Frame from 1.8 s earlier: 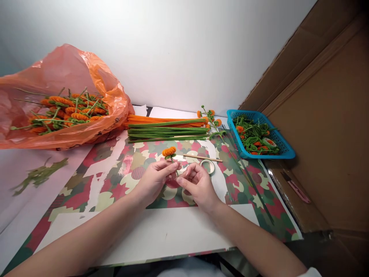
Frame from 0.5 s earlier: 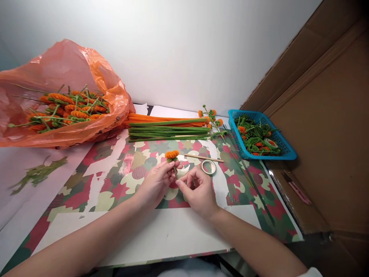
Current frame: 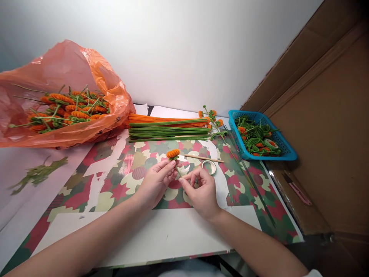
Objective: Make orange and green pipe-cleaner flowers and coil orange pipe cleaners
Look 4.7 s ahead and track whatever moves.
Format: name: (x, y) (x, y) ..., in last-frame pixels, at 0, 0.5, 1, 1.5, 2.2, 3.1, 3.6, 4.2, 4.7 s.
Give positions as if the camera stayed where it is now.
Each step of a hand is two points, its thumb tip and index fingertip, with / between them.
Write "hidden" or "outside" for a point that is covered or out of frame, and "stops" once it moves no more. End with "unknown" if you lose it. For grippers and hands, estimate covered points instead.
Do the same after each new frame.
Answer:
orange pipe-cleaner flower with green stem: (174, 157) (174, 158) (175, 157) (170, 152) (184, 173) (174, 157) hidden hidden hidden
left hand: (177, 161)/(179, 163) (176, 162)/(178, 164) (181, 165)/(179, 173) (178, 161)/(176, 165) (178, 170)/(180, 172) (160, 155)/(157, 162) (103, 84)/(95, 80) (176, 123)/(178, 120) (179, 125)/(178, 121)
right hand: (181, 180)/(193, 185) (177, 181)/(191, 180) (179, 178)/(194, 178) (180, 177)/(180, 179) (181, 180)/(183, 167) (182, 178)/(185, 160) (198, 162)/(199, 146) (224, 150)/(223, 149) (220, 151)/(218, 150)

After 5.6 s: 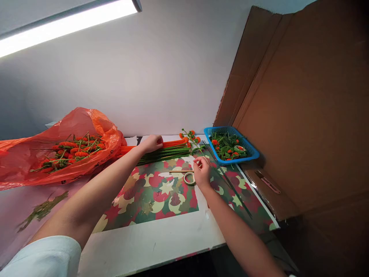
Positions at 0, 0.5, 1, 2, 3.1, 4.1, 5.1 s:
orange pipe cleaner: hidden (165, 141) (166, 142) (151, 107) (148, 199) (152, 167) (136, 161)
orange pipe cleaner: hidden hidden (166, 145) (153, 107) (153, 197) (201, 190) (202, 190)
left hand: (164, 145)/(164, 142) (166, 144)/(162, 146) (165, 147)/(165, 144) (151, 112)/(153, 119) (178, 173)/(177, 173) (157, 179)/(159, 179) (140, 169)/(140, 173)
right hand: (197, 163)/(194, 163) (196, 163)/(194, 164) (196, 163)/(194, 164) (195, 163)/(194, 163) (178, 167)/(179, 173) (169, 180)/(168, 188) (173, 181)/(171, 188)

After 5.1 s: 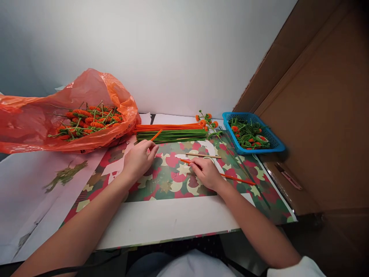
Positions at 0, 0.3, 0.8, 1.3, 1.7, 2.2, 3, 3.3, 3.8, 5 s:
orange pipe cleaner: (153, 138) (147, 134) (152, 138) (148, 137) (144, 133) (151, 138) (138, 180) (138, 174) (125, 196) (130, 191)
left hand: (157, 147)/(156, 151) (150, 144)/(155, 142) (160, 150)/(160, 148) (156, 149)/(155, 148) (155, 146)/(154, 140) (160, 149)/(158, 150) (175, 163)/(183, 166) (182, 166)/(185, 164) (182, 165)/(182, 170) (180, 167)/(179, 174)
right hand: (191, 163)/(189, 169) (193, 162)/(188, 163) (194, 162)/(189, 165) (193, 163)/(188, 165) (193, 163)/(188, 165) (193, 163)/(189, 166) (189, 163)/(185, 164) (190, 161)/(187, 164) (186, 167)/(182, 172) (186, 168)/(187, 177)

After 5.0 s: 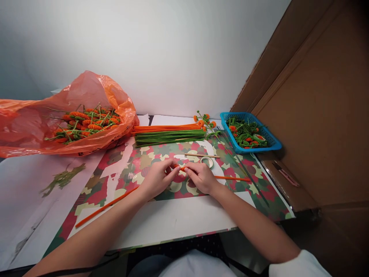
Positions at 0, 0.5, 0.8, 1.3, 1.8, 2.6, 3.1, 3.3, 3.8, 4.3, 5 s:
orange pipe cleaner: (130, 192) (132, 189) (132, 188) (134, 177) (135, 177) (137, 172) (126, 185) (132, 180) (139, 175) (138, 165) (139, 174)
orange pipe cleaner: (218, 178) (218, 178) (220, 179) (231, 180) (220, 177) (220, 173) (218, 167) (218, 170) (218, 165) (218, 173) (217, 166)
left hand: (180, 167)/(179, 174) (180, 167)/(179, 174) (179, 168)/(178, 174) (179, 170)/(179, 175) (180, 171)/(175, 179) (178, 172)/(181, 173) (182, 175)/(173, 183) (177, 174)/(180, 177) (182, 168)/(175, 179) (178, 173)/(178, 177) (182, 166)/(170, 176)

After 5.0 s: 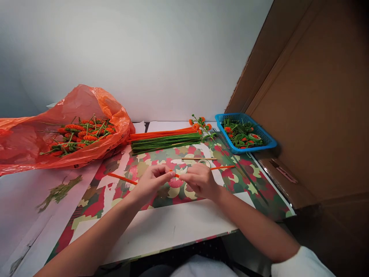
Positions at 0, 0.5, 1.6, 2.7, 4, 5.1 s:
orange pipe cleaner: (134, 182) (133, 176) (136, 177) (136, 174) (133, 172) (104, 199)
orange pipe cleaner: (213, 168) (214, 171) (217, 168) (215, 173) (224, 175) (210, 178)
left hand: (177, 171)/(166, 182) (174, 176)/(173, 177) (171, 176)/(176, 175) (175, 178)/(175, 182) (171, 181)/(176, 182) (171, 202)/(163, 201)
right hand: (185, 177)/(179, 182) (184, 176)/(184, 181) (187, 173)/(184, 176) (182, 175)/(184, 179) (185, 186)/(181, 188) (180, 191)/(185, 196)

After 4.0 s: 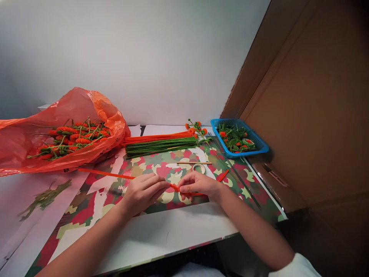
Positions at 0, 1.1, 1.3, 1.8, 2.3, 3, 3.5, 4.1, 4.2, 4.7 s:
orange pipe cleaner: (127, 177) (95, 205) (62, 221) (90, 228) (88, 262) (98, 248) (96, 266) (90, 261) (77, 265) (162, 194)
orange pipe cleaner: (218, 179) (205, 183) (211, 184) (231, 220) (220, 203) (257, 238) (265, 252) (216, 212) (210, 196) (210, 189)
left hand: (166, 185)/(170, 187) (165, 207)/(157, 207) (162, 223)/(153, 220) (162, 224)/(166, 218) (166, 237)/(160, 240) (163, 248)/(168, 242) (163, 255)/(171, 246) (164, 216)/(159, 223) (166, 209)/(161, 219) (169, 197)/(167, 194)
right hand: (179, 191)/(176, 193) (174, 196)/(179, 201) (171, 213)/(180, 214) (178, 222)/(183, 224) (178, 228)/(179, 229) (178, 243)/(183, 242) (176, 252)/(180, 246) (176, 217)/(174, 219) (176, 213)/(176, 217) (180, 202)/(181, 204)

